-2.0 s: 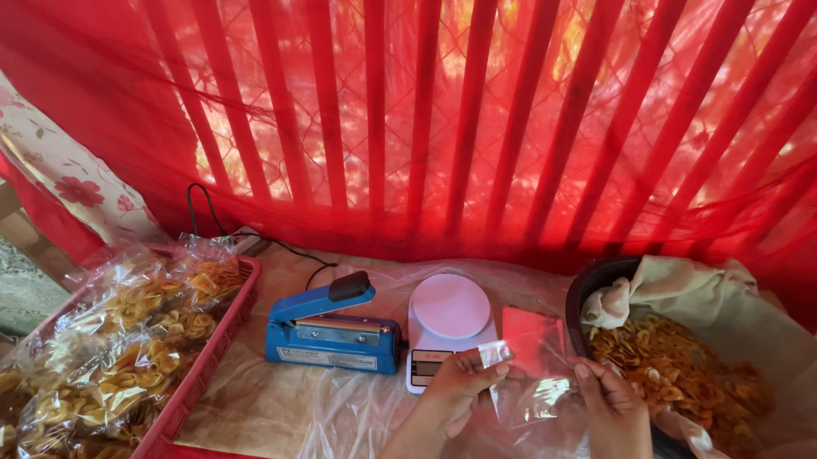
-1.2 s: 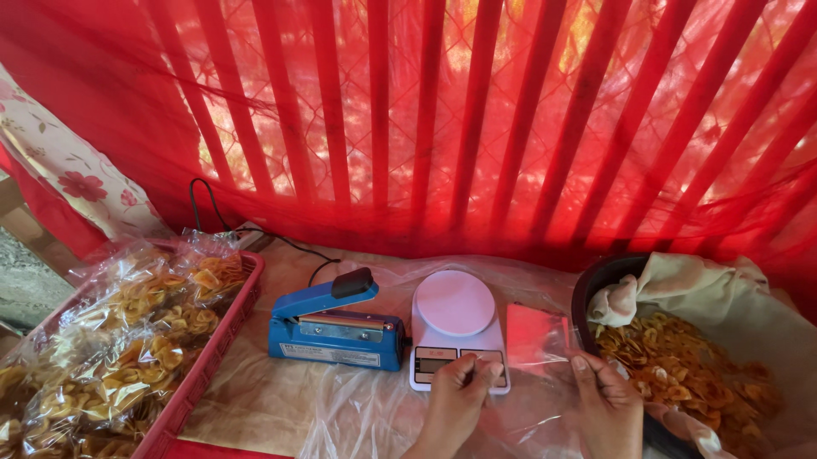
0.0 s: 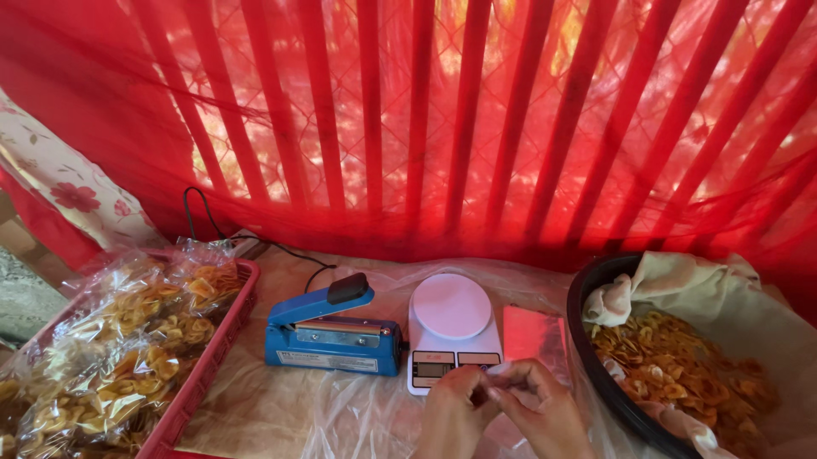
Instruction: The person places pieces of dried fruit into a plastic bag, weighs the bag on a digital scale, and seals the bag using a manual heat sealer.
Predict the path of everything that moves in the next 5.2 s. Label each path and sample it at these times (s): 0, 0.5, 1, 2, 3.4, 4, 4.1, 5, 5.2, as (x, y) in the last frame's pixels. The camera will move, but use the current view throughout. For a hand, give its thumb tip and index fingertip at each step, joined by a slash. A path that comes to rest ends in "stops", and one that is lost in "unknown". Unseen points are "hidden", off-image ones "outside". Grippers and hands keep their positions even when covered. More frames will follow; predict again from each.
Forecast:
small clear plastic bag: (500, 405) (509, 396) (506, 355) (515, 347) (512, 348) (506, 340) (508, 341) (537, 347) (538, 349)
handful of dried fruit chips: hidden hidden hidden hidden (659, 342) (667, 334) (662, 331) (576, 292) (532, 297)
left hand: (504, 400)/(486, 394) (494, 382)/(480, 373) (486, 361)/(497, 341) (494, 352)/(505, 333) (491, 353)/(499, 336) (485, 348)/(494, 323) (489, 347)/(496, 322) (525, 347)/(526, 315) (527, 341)/(522, 311)
right hand: (496, 388)/(503, 376) (528, 379)/(532, 371) (633, 315)/(627, 311) (713, 325)/(698, 323) (647, 363)/(647, 337) (666, 342)/(659, 333) (666, 336)/(659, 327) (591, 286)/(571, 274) (542, 302)/(531, 283)

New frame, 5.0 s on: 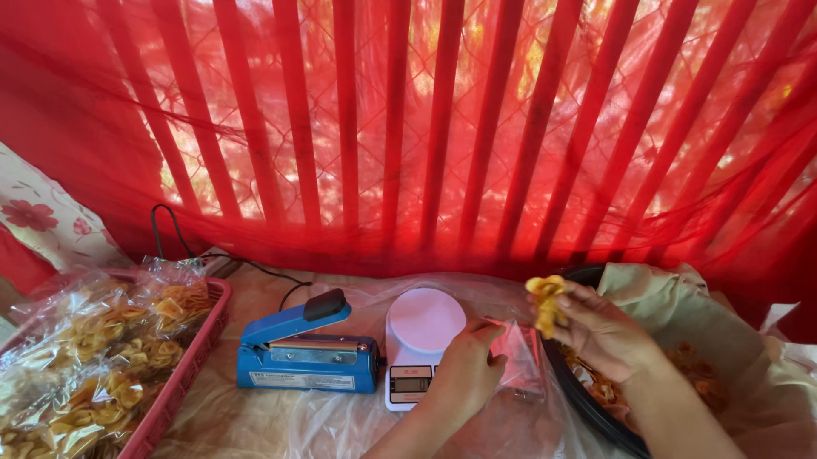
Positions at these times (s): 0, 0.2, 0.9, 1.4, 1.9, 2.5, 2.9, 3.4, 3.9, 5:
small clear plastic bag: (513, 360) (513, 361) (500, 358) (494, 349) (482, 354) (482, 355) (468, 358) (470, 358) (473, 360) (483, 364)
handful of dried fruit chips: (548, 303) (507, 310) (496, 326) (501, 320) (482, 372) (484, 374) (470, 381) hidden hidden hidden
pinch of dried fruit chips: hidden hidden hidden hidden hidden hidden hidden hidden (604, 332) (486, 341)
left hand: (501, 360)/(502, 328) (503, 354)/(497, 324) (491, 346)/(490, 319) (489, 344)/(482, 307) (485, 346)/(481, 309) (477, 349)/(471, 312) (474, 356)/(471, 321) (466, 357)/(460, 321) (480, 365)/(476, 325) (486, 356)/(483, 318)
right hand: (561, 297)/(542, 286) (516, 315)/(505, 296) (500, 333)/(494, 312) (501, 332)/(499, 306) (535, 313)/(523, 285) (576, 315)/(575, 300) (567, 332)/(566, 321) (610, 368)/(606, 341) (616, 337)/(608, 326) (501, 335)/(486, 319)

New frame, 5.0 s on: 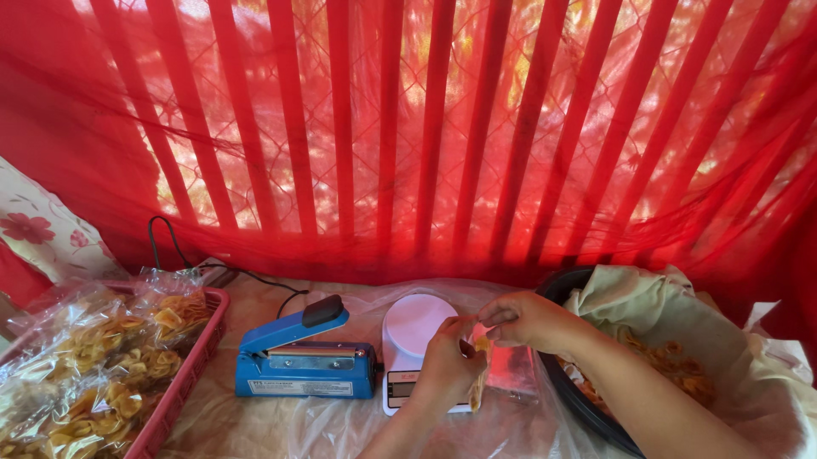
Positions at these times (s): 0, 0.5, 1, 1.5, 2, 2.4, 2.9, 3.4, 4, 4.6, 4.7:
small clear plastic bag: (480, 363) (470, 357) (459, 333) (455, 348) (444, 339) (442, 298) (432, 326) stops
pinch of dried fruit chips: hidden (594, 333) (577, 312) (462, 342) hidden hidden hidden hidden hidden hidden hidden
handful of dried fruit chips: hidden hidden hidden hidden hidden hidden hidden hidden (595, 327) (519, 326) (505, 329)
left hand: (483, 356)/(479, 319) (465, 354)/(464, 345) (461, 331)/(465, 310) (442, 336)/(460, 317) (432, 319)/(427, 319) (415, 303)/(418, 299) (412, 354)/(431, 348) (406, 348)/(429, 334) (425, 354)/(428, 338) (430, 336)/(428, 325) (438, 339)/(434, 326)
right hand: (497, 336)/(482, 320) (596, 340)/(590, 323) (582, 315)/(581, 310) (485, 329)/(467, 327) (489, 324)/(479, 318) (467, 321)/(458, 300) (494, 365)/(480, 344) (639, 334)/(626, 320) (597, 333)/(599, 326) (537, 329)/(527, 327) (518, 333)/(510, 331)

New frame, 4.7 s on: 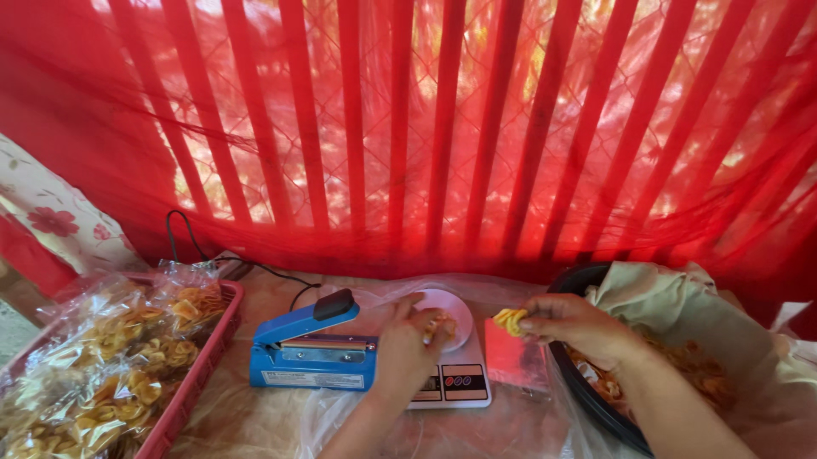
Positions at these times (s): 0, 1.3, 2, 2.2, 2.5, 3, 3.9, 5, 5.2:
small clear plastic bag: (440, 326) (440, 326) (440, 326) (440, 326) (440, 326) (440, 326) (440, 326) (458, 318) (463, 311)
handful of dried fruit chips: (512, 320) (477, 330) (517, 319) (560, 311) (632, 321) (648, 330) (631, 339) (469, 297) (466, 280)
left hand: (443, 329)/(440, 316) (465, 345)/(471, 319) (503, 318)/(509, 304) (551, 323)/(563, 305) (616, 327)/(632, 313) (627, 335)/(643, 319) (626, 342)/(624, 329) (447, 306)/(452, 291) (453, 295)/(461, 280)
right hand: (525, 324)/(517, 322) (478, 328)/(467, 325) (524, 316)/(513, 311) (564, 314)/(551, 307) (636, 319)/(622, 313) (661, 333)/(644, 325) (645, 345)/(627, 332) (471, 302)/(465, 296) (464, 289)/(457, 281)

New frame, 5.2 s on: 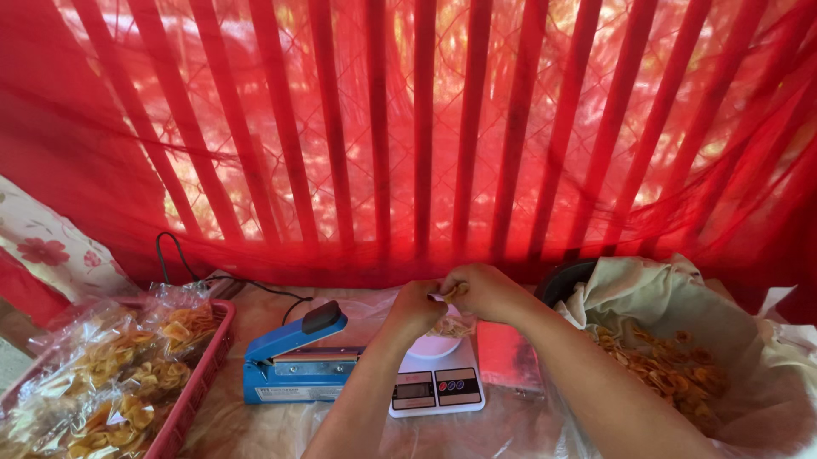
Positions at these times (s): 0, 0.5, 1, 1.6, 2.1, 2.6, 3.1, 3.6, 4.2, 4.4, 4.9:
small clear plastic bag: (451, 321) (440, 304) (424, 321) (424, 321) (424, 321) (424, 321) (424, 321) (424, 321) (429, 322) (431, 320) (464, 360)
yellow dried fruit chip: hidden hidden hidden hidden hidden hidden (517, 389) (432, 344) hidden hidden hidden
left hand: (442, 306)/(449, 291) (424, 300)/(438, 282) (413, 351)/(426, 337) (403, 360)/(422, 344) (410, 365)/(431, 346) (407, 362)/(425, 340) (403, 366)/(421, 341) (400, 374)/(420, 349) (417, 353)/(421, 336) (411, 335)/(411, 323) (433, 357)/(427, 348)
right hand: (452, 300)/(445, 292) (463, 294)/(453, 286) (477, 347)/(458, 344) (606, 336)/(596, 320) (513, 346)/(497, 337) (597, 358)/(594, 349) (523, 381)/(518, 379) (475, 349)/(473, 338) (457, 354)/(441, 333) (464, 332)/(459, 324) (477, 357)/(492, 348)

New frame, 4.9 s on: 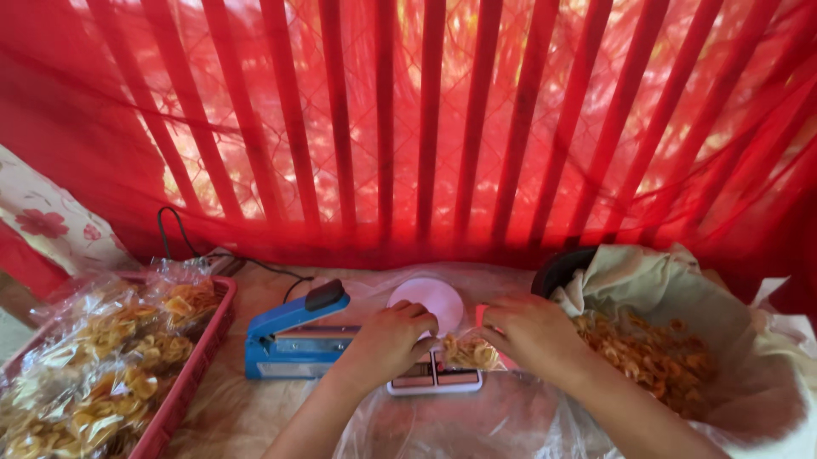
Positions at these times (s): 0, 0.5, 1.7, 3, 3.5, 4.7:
small clear plastic bag: (467, 348) (466, 338) (429, 355) (311, 342) (316, 336) (311, 316)
left hand: (435, 346)/(429, 337) (451, 327)/(446, 315) (401, 329)/(419, 335) (311, 370)/(309, 351) (314, 365)/(309, 351) (323, 357)/(290, 345)
right hand: (479, 347)/(493, 338) (496, 327)/(497, 318) (456, 328)/(445, 323) (337, 351)/(312, 345) (355, 362)/(333, 356) (352, 335)/(337, 313)

